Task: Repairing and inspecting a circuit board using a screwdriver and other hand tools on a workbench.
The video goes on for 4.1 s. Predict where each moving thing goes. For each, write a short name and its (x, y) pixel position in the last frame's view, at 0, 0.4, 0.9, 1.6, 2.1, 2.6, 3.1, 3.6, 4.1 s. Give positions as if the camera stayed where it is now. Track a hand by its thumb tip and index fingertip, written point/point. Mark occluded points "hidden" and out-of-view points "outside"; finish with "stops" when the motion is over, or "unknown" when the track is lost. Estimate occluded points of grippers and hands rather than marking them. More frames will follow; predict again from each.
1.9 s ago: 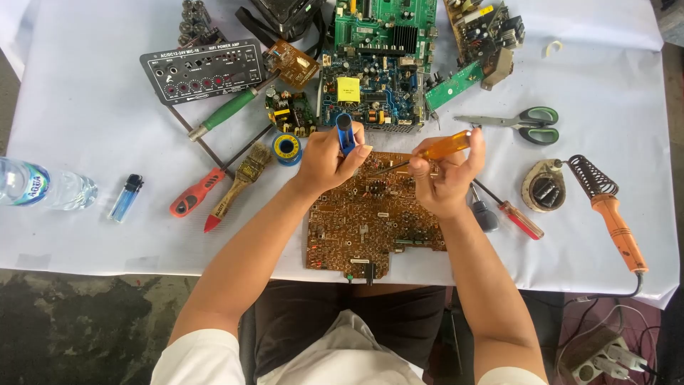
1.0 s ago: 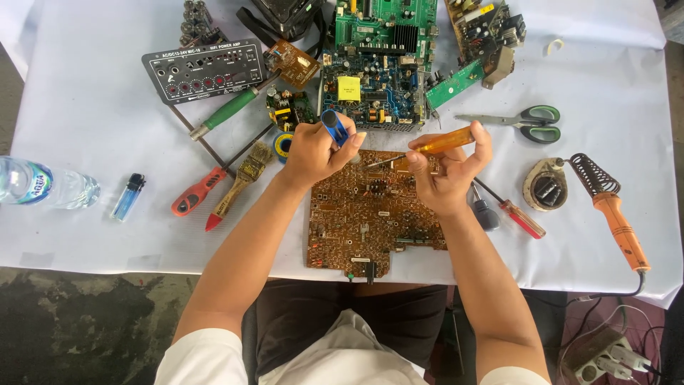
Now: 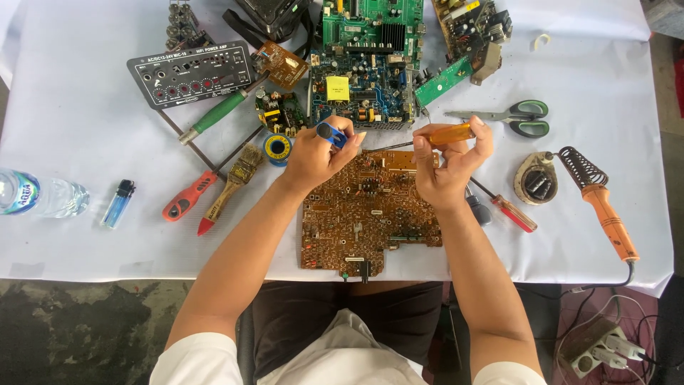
orange-handled screwdriver: (423, 140) (421, 140) (415, 140) (452, 139) (463, 134) (462, 134) (458, 132) (453, 135) (450, 131)
left hand: (357, 137)/(350, 138) (359, 140)/(351, 139) (358, 138)/(351, 140) (361, 143)/(357, 145) (365, 147)/(360, 146) (366, 144)/(362, 146) (372, 146)/(366, 140) stops
right hand: (420, 140)/(473, 121) (417, 137)/(471, 116) (427, 145)/(460, 120) (468, 139)/(510, 117) (475, 132)/(517, 109) (475, 131)/(518, 108) (484, 134)/(509, 100) (468, 134)/(500, 108) (467, 134)/(493, 104)

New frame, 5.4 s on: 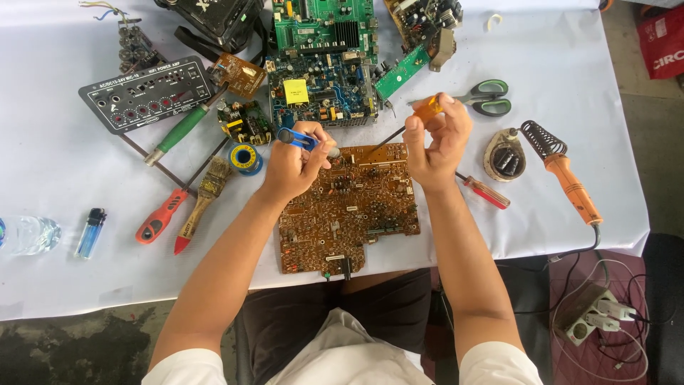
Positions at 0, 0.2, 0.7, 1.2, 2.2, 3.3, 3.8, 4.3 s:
orange-handled screwdriver: (410, 124) (409, 121) (427, 129) (420, 123) (423, 119) (413, 120) stops
right hand: (416, 120)/(445, 95) (424, 119)/(444, 90) (440, 119)/(470, 91) (428, 115)/(462, 89) (423, 117)/(453, 92) (423, 121)/(447, 86) (414, 121)/(444, 92) (422, 120)/(453, 92)

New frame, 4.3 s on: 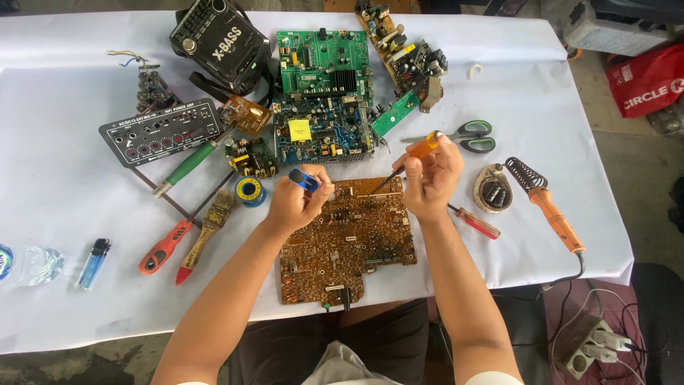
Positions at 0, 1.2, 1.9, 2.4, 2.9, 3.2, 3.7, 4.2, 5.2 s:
orange-handled screwdriver: (407, 160) (407, 162) (420, 158) (419, 158) (416, 163) (415, 163) (426, 157) (411, 155) (411, 161)
right hand: (416, 157)/(443, 134) (412, 160)/(433, 136) (427, 153)/(453, 131) (425, 154)/(451, 131) (427, 160)/(442, 136) (431, 158)/(443, 132) (434, 154)/(467, 134) (432, 155)/(443, 127) (420, 156)/(442, 133)

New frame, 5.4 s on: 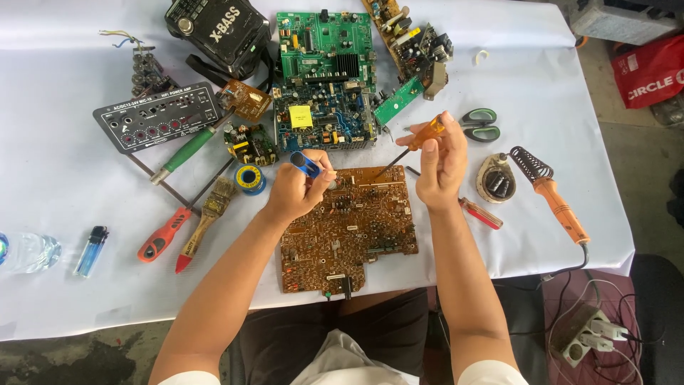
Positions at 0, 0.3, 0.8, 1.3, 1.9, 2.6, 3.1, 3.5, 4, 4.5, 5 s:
blue desoldering pump: (311, 168) (310, 168) (311, 169) (312, 168) (310, 169) (311, 168) (312, 169) (313, 170) (313, 170) (315, 172) (282, 164)
left hand: (331, 172)/(330, 170) (331, 172)/(329, 170) (331, 172)/(330, 171) (332, 171)/(330, 170) (331, 171)/(329, 169) (331, 173)/(329, 170) (332, 173)/(330, 171) (333, 173)/(331, 170) (334, 173)/(332, 170) (322, 180)/(332, 176) (245, 149)/(288, 176)
right hand: (434, 143)/(445, 115) (425, 143)/(443, 115) (419, 141)/(447, 118) (423, 143)/(441, 114) (425, 148)/(447, 125) (418, 146)/(447, 121) (420, 145)/(448, 118) (433, 145)/(446, 115) (429, 147)/(457, 119) (415, 148)/(441, 120) (416, 147)/(439, 118)

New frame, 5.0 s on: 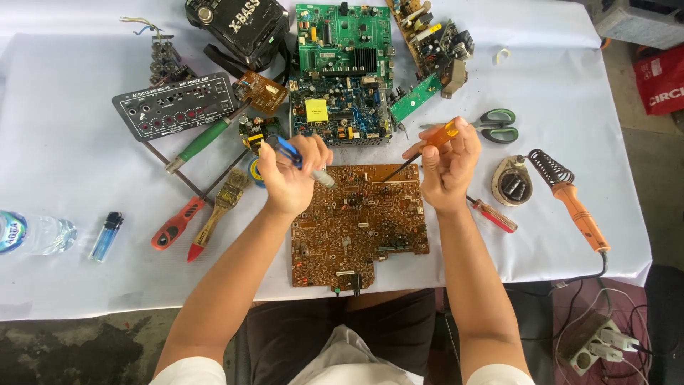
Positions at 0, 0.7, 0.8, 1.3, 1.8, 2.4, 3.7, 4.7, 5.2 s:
blue desoldering pump: (298, 159) (320, 163) (321, 162) (328, 152) (322, 149) (322, 158) (330, 159) (317, 170) (308, 170)
orange-handled screwdriver: (423, 150) (420, 150) (421, 150) (423, 150) (424, 153) (423, 151) (422, 152) (411, 158) (411, 160)
left hand: (263, 143)/(304, 171) (318, 164)/(337, 164) (321, 161)/(336, 162) (342, 161)/(353, 156) (334, 157)/(340, 157) (338, 162)/(338, 152) (342, 165)/(346, 149) (319, 163)/(341, 188) (293, 169)/(331, 186)
right hand: (434, 147)/(460, 118) (433, 145)/(460, 117) (434, 146)/(459, 119) (433, 146)/(461, 117) (434, 151)/(460, 123) (424, 151)/(459, 115) (423, 152)/(467, 119) (412, 158)/(454, 126) (415, 158)/(454, 125)

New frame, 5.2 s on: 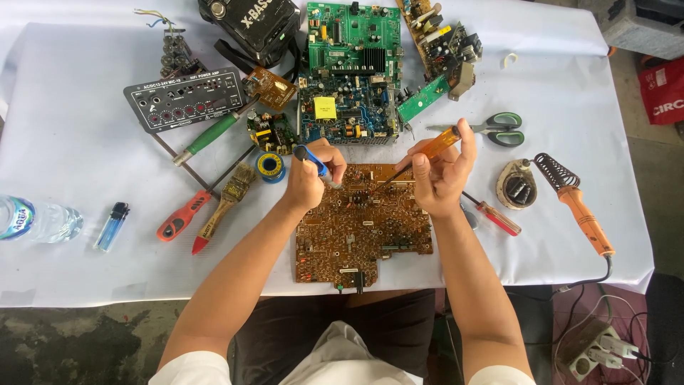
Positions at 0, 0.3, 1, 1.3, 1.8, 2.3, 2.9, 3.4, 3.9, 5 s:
blue desoldering pump: (316, 165) (315, 162) (316, 157) (312, 156) (313, 157) (316, 153) (328, 154) (319, 149) (326, 159) (324, 155)
left hand: (302, 163)/(338, 182) (293, 165)/(340, 180) (296, 131)/(337, 166) (293, 135)/(320, 172) (316, 147)/(325, 170) (326, 156)/(330, 138) (350, 158)/(353, 156) (341, 149)/(340, 163) (350, 162)/(346, 162) (345, 154)/(343, 152)
right hand: (423, 157)/(463, 124) (424, 161)/(458, 126) (427, 158)/(460, 125) (426, 159)/(459, 126) (428, 156)/(462, 125) (423, 158)/(455, 126) (423, 162)/(456, 128) (422, 162)/(456, 128) stops

